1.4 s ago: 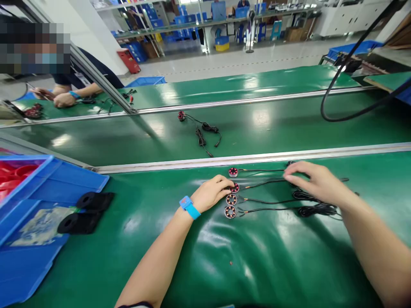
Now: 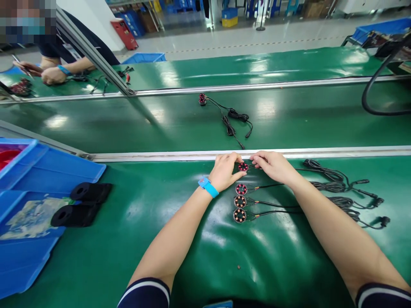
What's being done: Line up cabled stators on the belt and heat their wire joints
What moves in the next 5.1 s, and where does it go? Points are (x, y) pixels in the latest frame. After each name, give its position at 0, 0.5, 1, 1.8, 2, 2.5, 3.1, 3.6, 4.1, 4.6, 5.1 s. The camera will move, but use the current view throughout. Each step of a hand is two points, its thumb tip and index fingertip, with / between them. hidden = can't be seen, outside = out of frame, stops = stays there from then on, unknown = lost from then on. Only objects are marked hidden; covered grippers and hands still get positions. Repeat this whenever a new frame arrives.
pink stator with black cable: (243, 168) (244, 171) (241, 178) (241, 190) stops
pink stator with black cable: (202, 102) (202, 102) (202, 102) (202, 102) (202, 102) (202, 102) (241, 100) (269, 124) (285, 133) (262, 147) (245, 172)
pink stator with black cable: (203, 98) (203, 98) (203, 98) (203, 98) (203, 98) (203, 98) (244, 95) (276, 118) (289, 123) (267, 143) (235, 162)
left hand: (244, 173)/(241, 162) (244, 177)/(245, 167) (246, 189)/(241, 181) (235, 188)/(233, 176) (214, 183)/(212, 166) (208, 181)/(206, 157) (215, 188)/(218, 163) (222, 193)/(226, 167) (224, 199)/(230, 172) (222, 195)/(226, 169) (241, 179)/(244, 176)
right hand: (254, 158)/(250, 162) (251, 163)/(254, 168) (304, 168)/(304, 165) (327, 185)/(326, 167) (277, 136)/(284, 117) (261, 118)/(268, 114) (272, 128)/(274, 114) (326, 168)/(337, 155) (294, 147)/(296, 125) (260, 156)/(257, 150) (256, 163)/(253, 166)

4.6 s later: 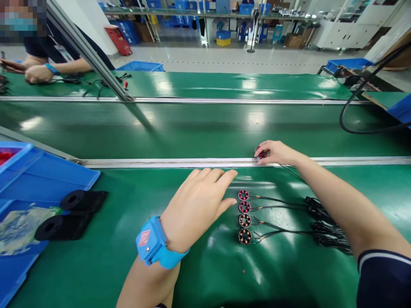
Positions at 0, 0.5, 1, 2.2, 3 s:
pink stator with black cable: (260, 156) (246, 179) (246, 184) (243, 186) (243, 186)
pink stator with black cable: (265, 152) (236, 169) (236, 169) (236, 170) (239, 174)
left hand: (230, 199)/(234, 175) (243, 185)/(245, 182) (243, 187)/(243, 184) (238, 177)/(237, 168) (242, 178)/(241, 173)
right hand: (258, 164)/(255, 158) (257, 170)/(253, 172) (254, 180)/(253, 184) (259, 164)/(254, 164) (247, 168)/(243, 167)

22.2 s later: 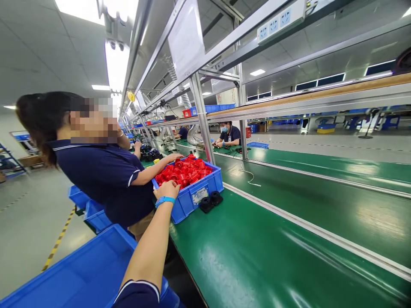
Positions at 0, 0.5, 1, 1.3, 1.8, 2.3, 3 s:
red plastic housing: hidden (241, 197) (277, 243) (308, 283) (303, 285) (307, 284) outside
left hand: (180, 182)/(176, 187) (235, 202)/(234, 200) unknown

